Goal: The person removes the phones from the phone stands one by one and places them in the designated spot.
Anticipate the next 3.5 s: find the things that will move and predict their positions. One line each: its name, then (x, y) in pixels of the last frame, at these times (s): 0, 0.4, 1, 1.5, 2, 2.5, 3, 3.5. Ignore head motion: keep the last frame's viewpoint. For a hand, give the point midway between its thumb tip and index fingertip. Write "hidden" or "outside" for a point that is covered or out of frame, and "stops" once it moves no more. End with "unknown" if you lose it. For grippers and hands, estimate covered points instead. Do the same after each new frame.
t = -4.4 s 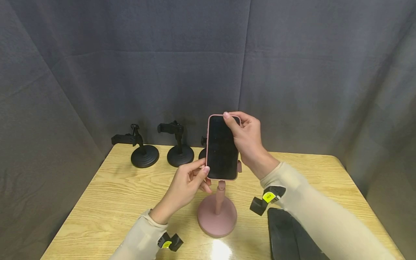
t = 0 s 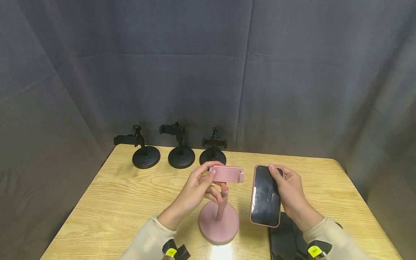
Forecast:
smartphone in pink case: (266, 195) (266, 200) (268, 206) (270, 212) (271, 216) (270, 218) (270, 220) (267, 222)
pink phone stand: (222, 204) (222, 204) (225, 193) (232, 184) (236, 173) (242, 166) (246, 162) (247, 159)
left hand: (221, 164) (222, 165) (221, 155) (228, 147) (233, 138) (239, 130) (243, 126) (246, 124)
right hand: (264, 164) (263, 169) (265, 174) (266, 179) (267, 182) (266, 185) (265, 186) (262, 188)

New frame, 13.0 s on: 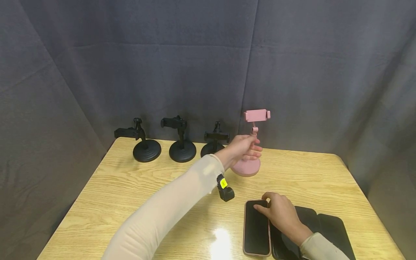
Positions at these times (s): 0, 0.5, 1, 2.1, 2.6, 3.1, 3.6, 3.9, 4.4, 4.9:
left hand: (256, 138) (253, 145) (252, 148) (252, 152) (254, 155) (254, 160) (252, 164) (251, 166) (250, 169) (248, 172)

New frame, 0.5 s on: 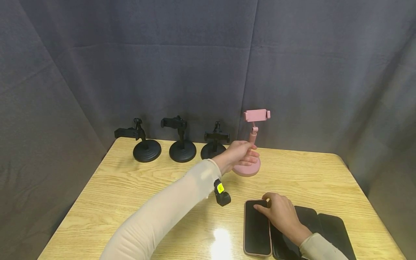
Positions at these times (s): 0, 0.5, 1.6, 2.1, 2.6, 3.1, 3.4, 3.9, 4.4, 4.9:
left hand: (253, 145) (253, 148) (252, 152) (254, 155) (254, 160) (252, 164) (251, 166) (250, 169) (248, 172) (246, 174)

